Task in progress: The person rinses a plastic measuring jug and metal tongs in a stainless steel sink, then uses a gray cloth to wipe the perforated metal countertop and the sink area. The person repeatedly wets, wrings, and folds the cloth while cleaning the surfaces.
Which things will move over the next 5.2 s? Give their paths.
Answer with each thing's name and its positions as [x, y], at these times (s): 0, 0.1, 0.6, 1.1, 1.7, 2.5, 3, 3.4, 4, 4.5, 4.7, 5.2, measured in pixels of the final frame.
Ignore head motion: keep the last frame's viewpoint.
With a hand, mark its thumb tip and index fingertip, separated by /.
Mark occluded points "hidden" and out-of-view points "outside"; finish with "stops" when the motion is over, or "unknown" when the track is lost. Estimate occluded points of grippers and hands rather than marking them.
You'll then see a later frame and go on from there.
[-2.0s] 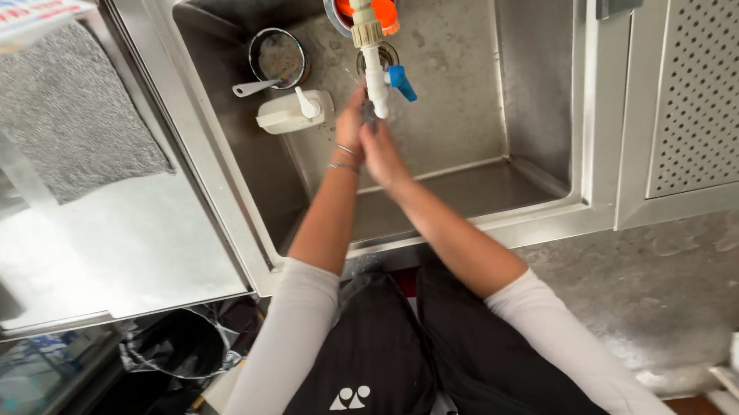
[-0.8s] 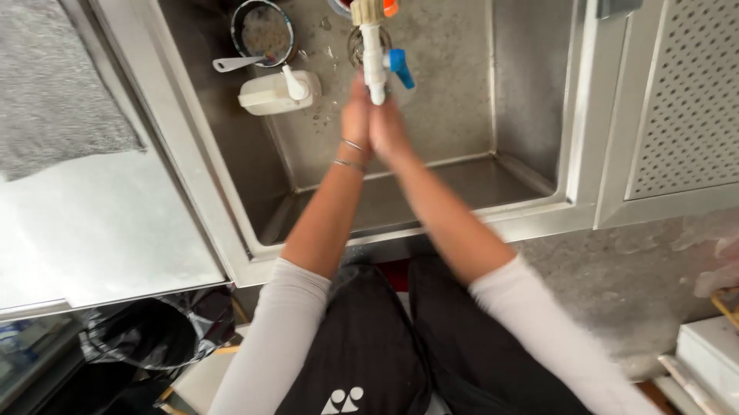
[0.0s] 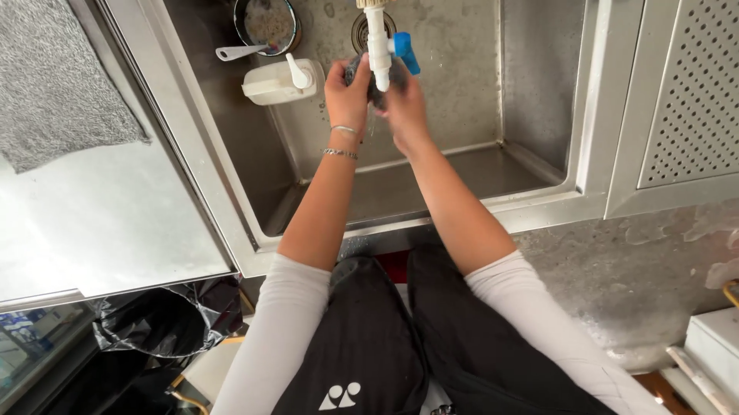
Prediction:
dark gray cloth: [379, 83] [392, 80] [399, 91] [399, 92] [397, 92] [395, 92] [384, 80] [374, 69] [360, 55] [401, 85] [377, 97] [367, 86]
left hand: [368, 57]/[363, 74] [368, 63]/[372, 65] [385, 81]/[395, 86] [380, 76]/[389, 67] [384, 81]/[384, 72] [360, 62]/[367, 82] [384, 83]/[365, 65] [394, 66]/[387, 61] [366, 65]/[372, 70] [358, 86]/[353, 101] [379, 86]/[377, 85] [372, 71]/[375, 78]
right hand: [399, 67]/[395, 64] [413, 54]/[407, 52] [401, 66]/[401, 72] [394, 59]/[396, 74] [397, 64]/[382, 84] [424, 47]/[408, 64] [387, 70]/[376, 85] [388, 60]/[381, 74] [367, 80]/[367, 88] [432, 39]/[421, 54] [374, 82]/[374, 79] [375, 96]/[370, 85]

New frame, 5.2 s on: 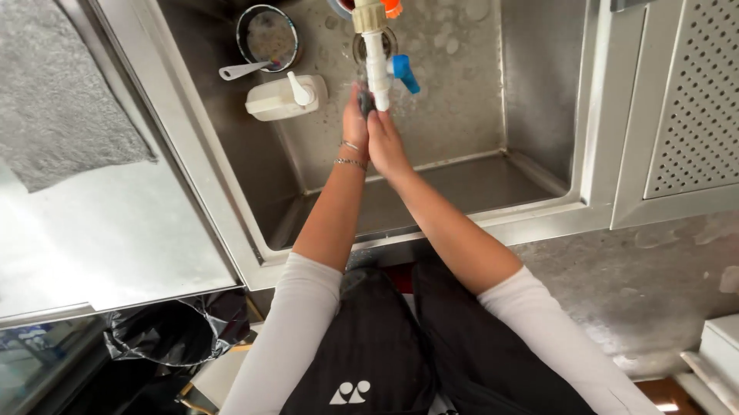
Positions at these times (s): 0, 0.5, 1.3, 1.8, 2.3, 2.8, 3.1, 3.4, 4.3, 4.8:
dark gray cloth: [366, 104] [368, 121] [383, 186] [371, 182] [398, 168] [408, 178] [407, 169] [418, 161] [389, 163] [402, 178]
blue faucet handle: [405, 73] [402, 78] [407, 100] stops
left hand: [370, 88]/[373, 95] [380, 130]/[368, 128] [374, 249]/[421, 235] [326, 194]/[338, 153] [393, 168]/[396, 142] [402, 170]/[408, 137] [390, 180]/[384, 151] [367, 186]/[393, 157] [360, 177]/[371, 183] [427, 228]/[398, 212]
right hand: [374, 114]/[369, 101] [418, 71]/[404, 65] [365, 198]/[392, 149] [404, 196]/[388, 157] [413, 187]/[413, 183] [400, 225]/[385, 169] [397, 183]/[401, 180] [403, 180]/[412, 165] [406, 170]/[406, 172] [393, 133]/[416, 152]

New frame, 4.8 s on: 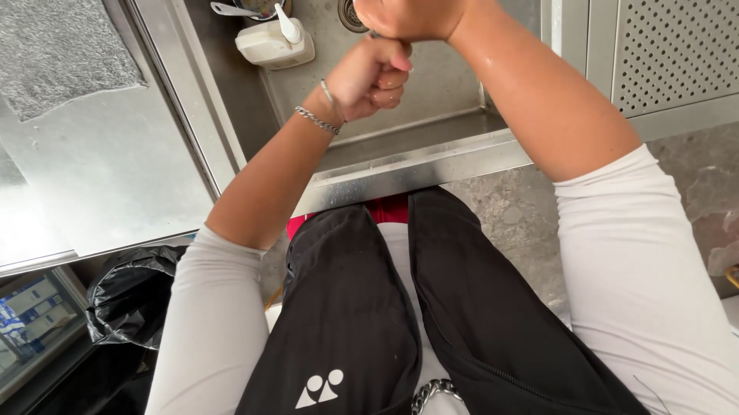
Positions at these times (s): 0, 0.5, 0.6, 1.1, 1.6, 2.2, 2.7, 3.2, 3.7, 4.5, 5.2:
dark gray cloth: [379, 37] [386, 59] [388, 63] [386, 78] [384, 80] [481, 111] [479, 130] [527, 52] [359, 169] [143, 220] outside
left hand: [401, 72]/[375, 62] [405, 55]/[362, 65] [403, 87]/[389, 85] [377, 78]/[374, 65] [344, 75]/[335, 79] [422, 88]/[444, 70] [623, 45]/[627, 83] [332, 46]/[333, 55] [186, 86]/[196, 92] [34, 234]/[49, 247] outside
right hand: [371, 4]/[392, 22] [376, 11]/[381, 23] [402, 37]/[404, 46] [391, 80]/[381, 85] [414, 72]/[414, 77] [576, 95]/[538, 130] [548, 74]/[544, 75] [553, 36]/[553, 35] [366, 192]/[360, 173] [132, 236]/[128, 221] outside

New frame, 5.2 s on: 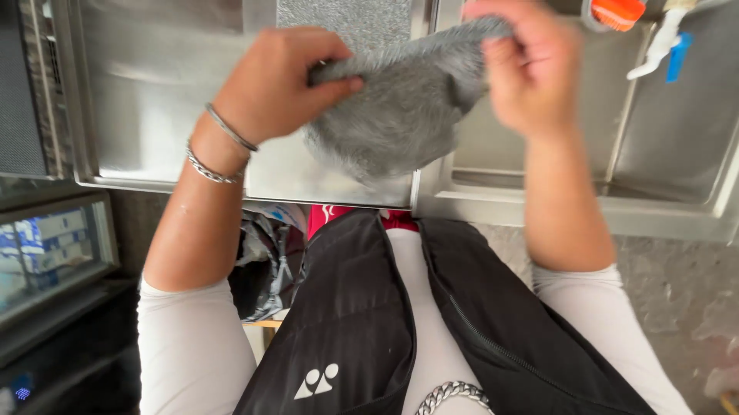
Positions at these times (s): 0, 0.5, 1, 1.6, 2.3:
dark gray cloth: [398, 101] outside outside outside outside
left hand: [357, 82]/[332, 76] outside outside [271, 43]/[271, 35] [270, 109]/[255, 82]

